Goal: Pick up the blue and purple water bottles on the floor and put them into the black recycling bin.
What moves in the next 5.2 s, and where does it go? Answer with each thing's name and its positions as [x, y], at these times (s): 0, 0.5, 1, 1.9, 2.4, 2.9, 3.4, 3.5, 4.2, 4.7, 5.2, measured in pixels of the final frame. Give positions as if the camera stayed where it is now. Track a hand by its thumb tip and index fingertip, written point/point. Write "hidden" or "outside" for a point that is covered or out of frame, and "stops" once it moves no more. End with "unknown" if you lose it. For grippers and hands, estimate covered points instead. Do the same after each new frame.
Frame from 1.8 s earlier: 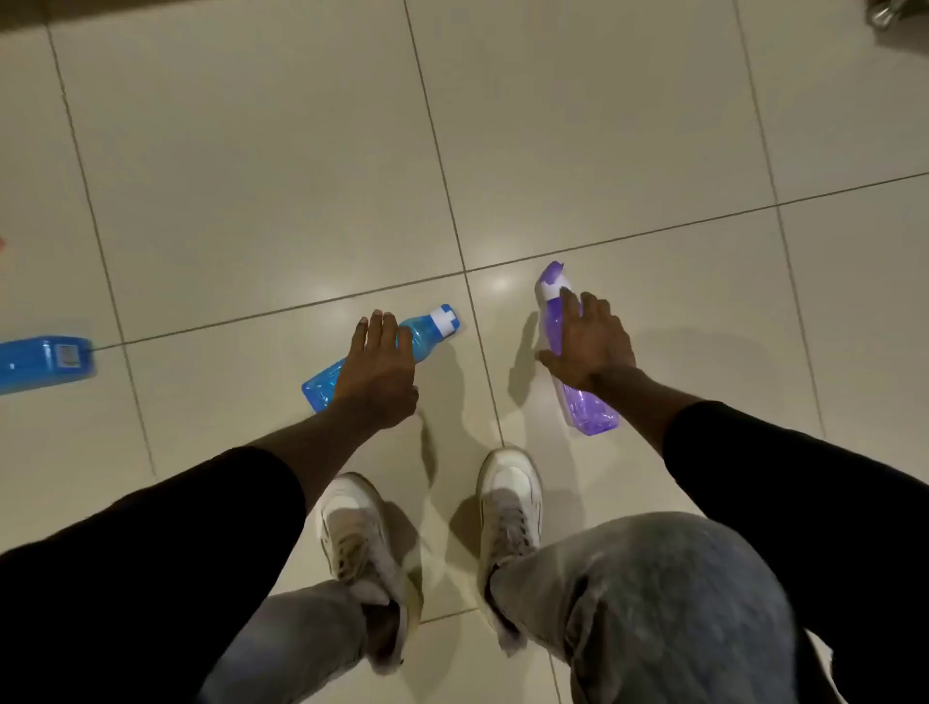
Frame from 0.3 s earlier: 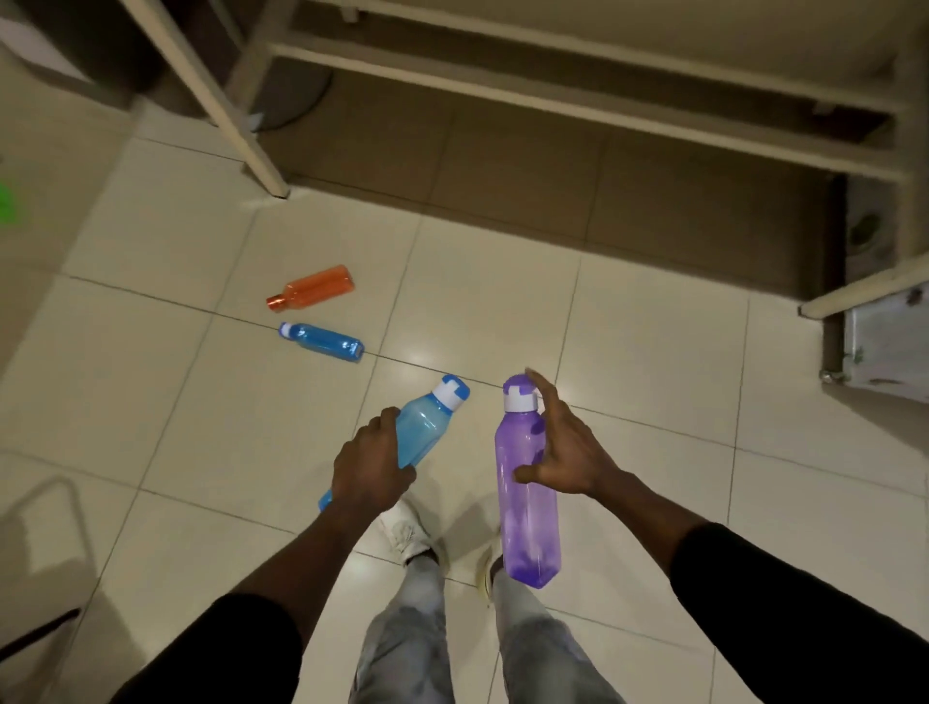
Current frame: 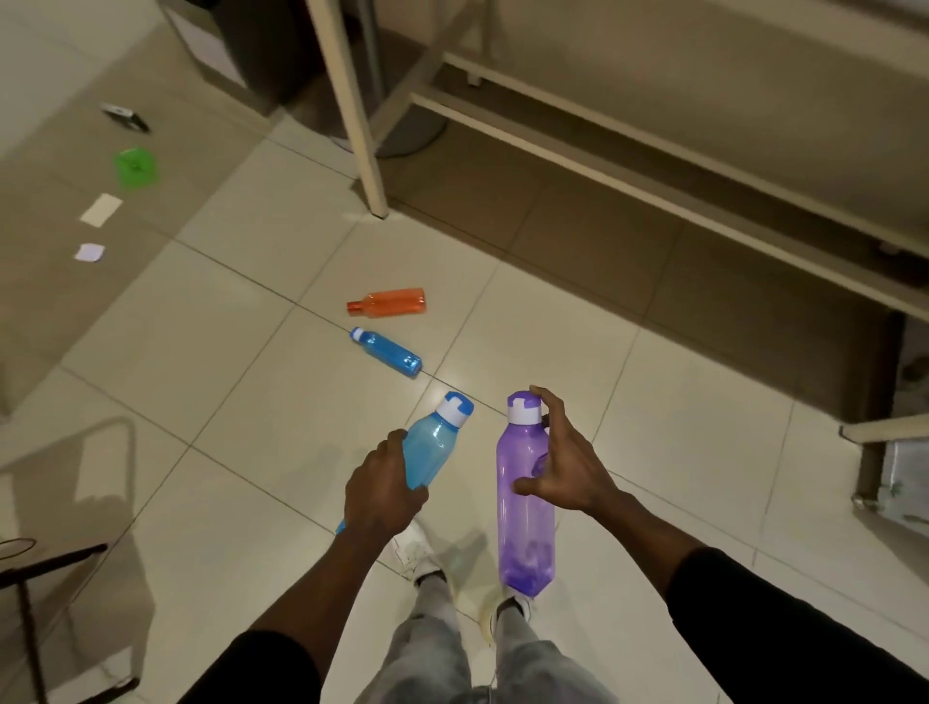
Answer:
blue water bottle with white and blue cap: [414, 462] [302, 410] [223, 315] [12, 191] outside outside outside outside outside outside outside
purple water bottle: [525, 495] [384, 401] [314, 273] [56, 151] [28, 77] outside outside outside outside outside outside
left hand: [429, 490]/[405, 441] [307, 412]/[271, 378] [231, 301]/[186, 284] outside outside outside outside outside outside outside outside
right hand: [511, 489]/[530, 392] [361, 384]/[390, 293] [293, 260]/[297, 178] outside/[28, 42] outside outside outside outside outside outside outside

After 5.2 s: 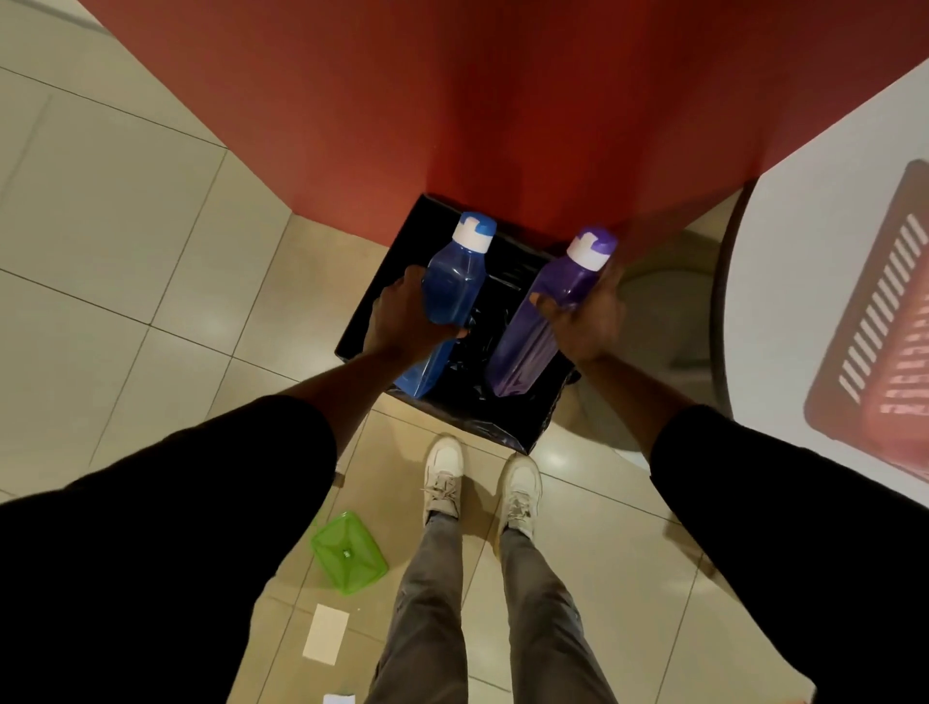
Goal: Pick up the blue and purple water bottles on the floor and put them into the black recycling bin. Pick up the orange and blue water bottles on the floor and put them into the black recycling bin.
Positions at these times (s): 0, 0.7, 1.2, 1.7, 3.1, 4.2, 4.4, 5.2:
blue water bottle with white and blue cap: [446, 303] [461, 326] [461, 326] [461, 326] hidden hidden hidden hidden
purple water bottle: [547, 315] [504, 353] [504, 353] [504, 353] hidden hidden hidden hidden
left hand: [470, 333]/[427, 284] [463, 343]/[432, 298] [496, 425]/[491, 348] [516, 545]/[555, 456] outside outside outside outside
right hand: [533, 298]/[593, 262] [522, 337]/[553, 317] [534, 438]/[571, 397] [594, 585]/[664, 536] outside outside outside outside

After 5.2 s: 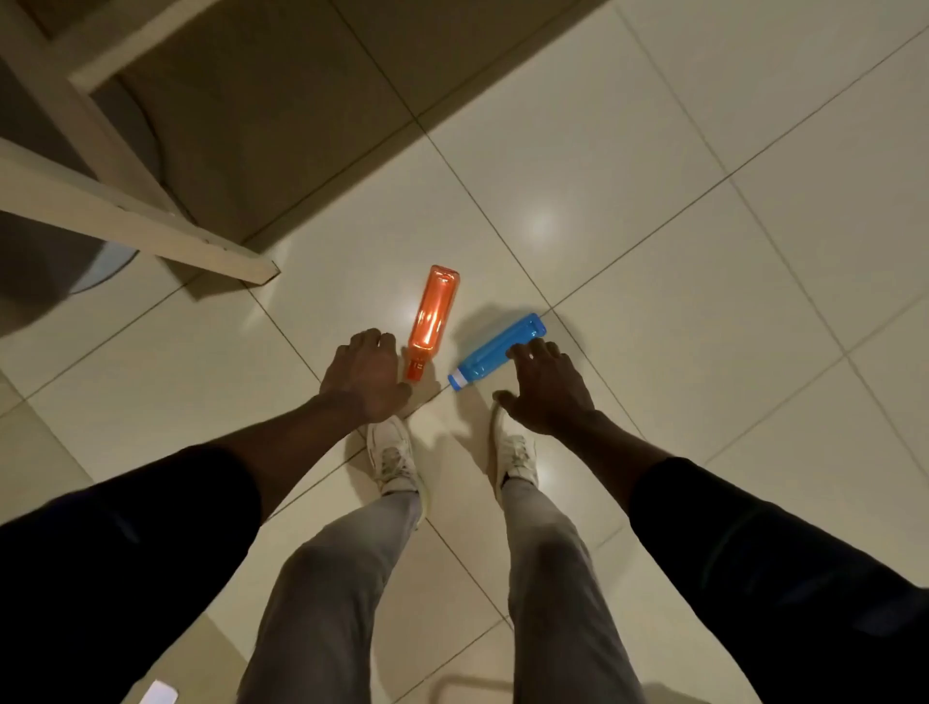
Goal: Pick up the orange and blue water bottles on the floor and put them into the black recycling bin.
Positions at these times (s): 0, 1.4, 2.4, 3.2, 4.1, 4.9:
orange water bottle: [431, 319] [389, 341] [273, 523] outside outside outside
blue water bottle with white and blue cap: [498, 350] [532, 350] [441, 403] outside outside outside
left hand: [409, 385]/[388, 348] [416, 376]/[370, 333] [288, 612]/[147, 580] outside outside outside
right hand: [495, 397]/[513, 351] [545, 367]/[542, 331] [444, 510]/[456, 434] outside outside outside

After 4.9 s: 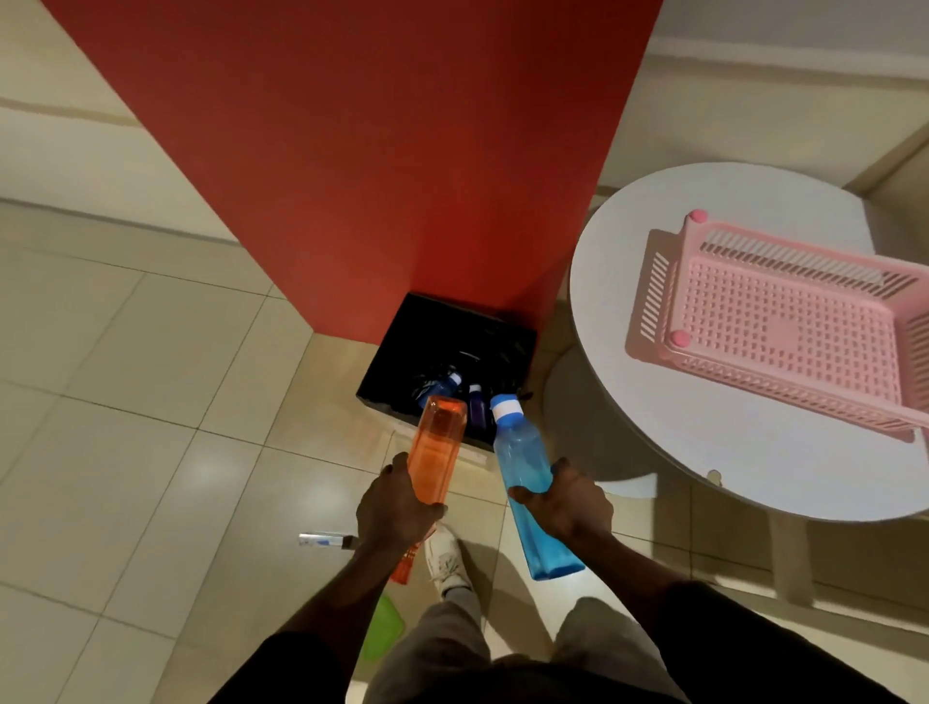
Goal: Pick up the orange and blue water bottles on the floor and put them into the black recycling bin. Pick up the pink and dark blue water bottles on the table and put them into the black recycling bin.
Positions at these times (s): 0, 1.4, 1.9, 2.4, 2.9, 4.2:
orange water bottle: [428, 483] [427, 377] [430, 373] [430, 373] [430, 373] hidden
blue water bottle with white and blue cap: [533, 488] [478, 400] [456, 391] [456, 391] [456, 391] hidden
left hand: [449, 500]/[409, 460] [443, 356]/[416, 337] [437, 391]/[420, 343] [448, 399]/[449, 344] [491, 457]/[513, 391] outside
right hand: [506, 481]/[547, 473] [455, 351]/[491, 360] [452, 384]/[478, 373] [482, 394]/[509, 378] [534, 458]/[584, 444] outside

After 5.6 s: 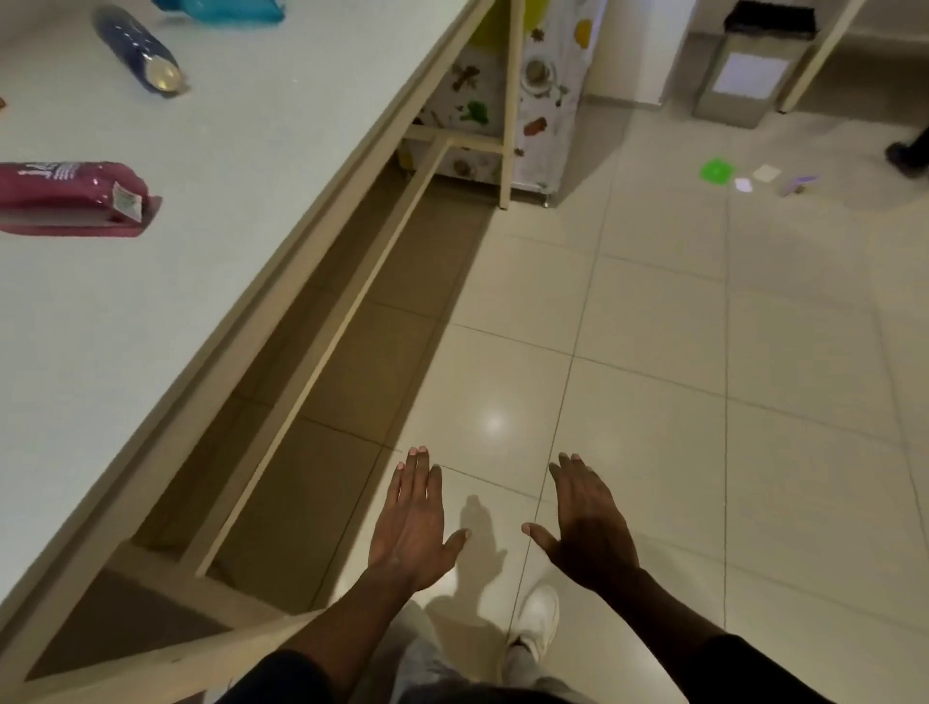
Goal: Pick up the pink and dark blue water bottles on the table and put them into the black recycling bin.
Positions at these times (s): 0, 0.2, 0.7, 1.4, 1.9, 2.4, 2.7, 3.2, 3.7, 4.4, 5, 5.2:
dark pink bottle with white lettering: [58, 196] [58, 196] [58, 196] [58, 196] [34, 185] [25, 166] [30, 175] [65, 205] [72, 286] [220, 662] outside outside
dark blue bottle with silver cap: [138, 49] [138, 49] [138, 49] [138, 49] [138, 49] [127, 42] [118, 65] [101, 89] [88, 178] [147, 437] outside outside
left hand: [471, 516]/[430, 454] [482, 462]/[438, 409] [392, 190]/[336, 152] [140, 124]/[82, 131] [102, 184]/outside [94, 171]/outside [88, 175]/outside [110, 194]/[9, 197] [129, 262]/[5, 287] [279, 571]/outside outside outside
right hand: [530, 525]/[563, 472] [528, 453]/[555, 407] [421, 232]/[434, 184] [213, 70]/[210, 31] [113, 36]/[128, 9] [119, 79]/[111, 47] [138, 101]/[107, 69] [138, 123]/[93, 91] [149, 205]/[84, 175] [256, 436]/[157, 454] outside outside

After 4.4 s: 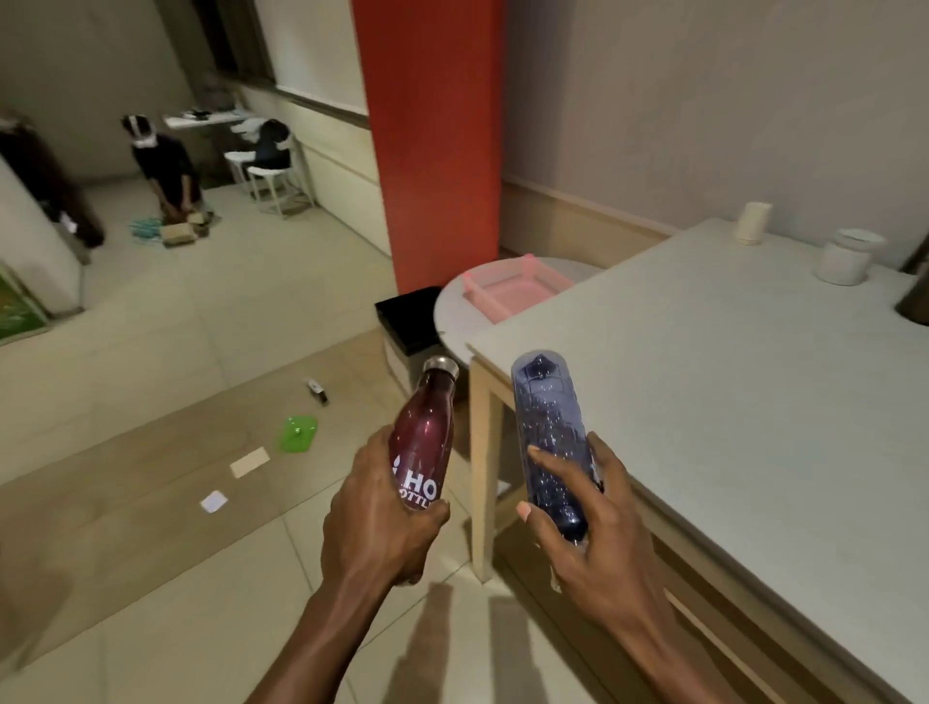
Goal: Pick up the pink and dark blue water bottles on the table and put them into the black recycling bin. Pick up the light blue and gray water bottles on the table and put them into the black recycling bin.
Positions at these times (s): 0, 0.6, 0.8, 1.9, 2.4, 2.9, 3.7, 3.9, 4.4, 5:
dark pink bottle with white lettering: [420, 464] [316, 472] [314, 461] [301, 361] [336, 320] [363, 293] [414, 284] [419, 287] hidden hidden
dark blue bottle with silver cap: [556, 453] [405, 439] [395, 423] [365, 355] [388, 321] [404, 308] [425, 302] [426, 306] [426, 306] hidden
left hand: [446, 506]/[391, 425] [340, 493]/[299, 446] [334, 477]/[303, 439] [303, 371]/[297, 351] [341, 324]/[332, 310] [364, 297]/[361, 285] [412, 286]/[417, 280] [412, 294]/[416, 279] [387, 300]/[404, 288] [379, 304]/[406, 296]
right hand: [517, 512]/[528, 454] [378, 462]/[384, 431] [369, 439]/[376, 414] [339, 353]/[352, 344] [368, 306]/[386, 310] [393, 287]/[401, 292] [415, 281]/[426, 287] [411, 293]/[427, 299] [398, 294]/[416, 298] [391, 300]/[412, 307]

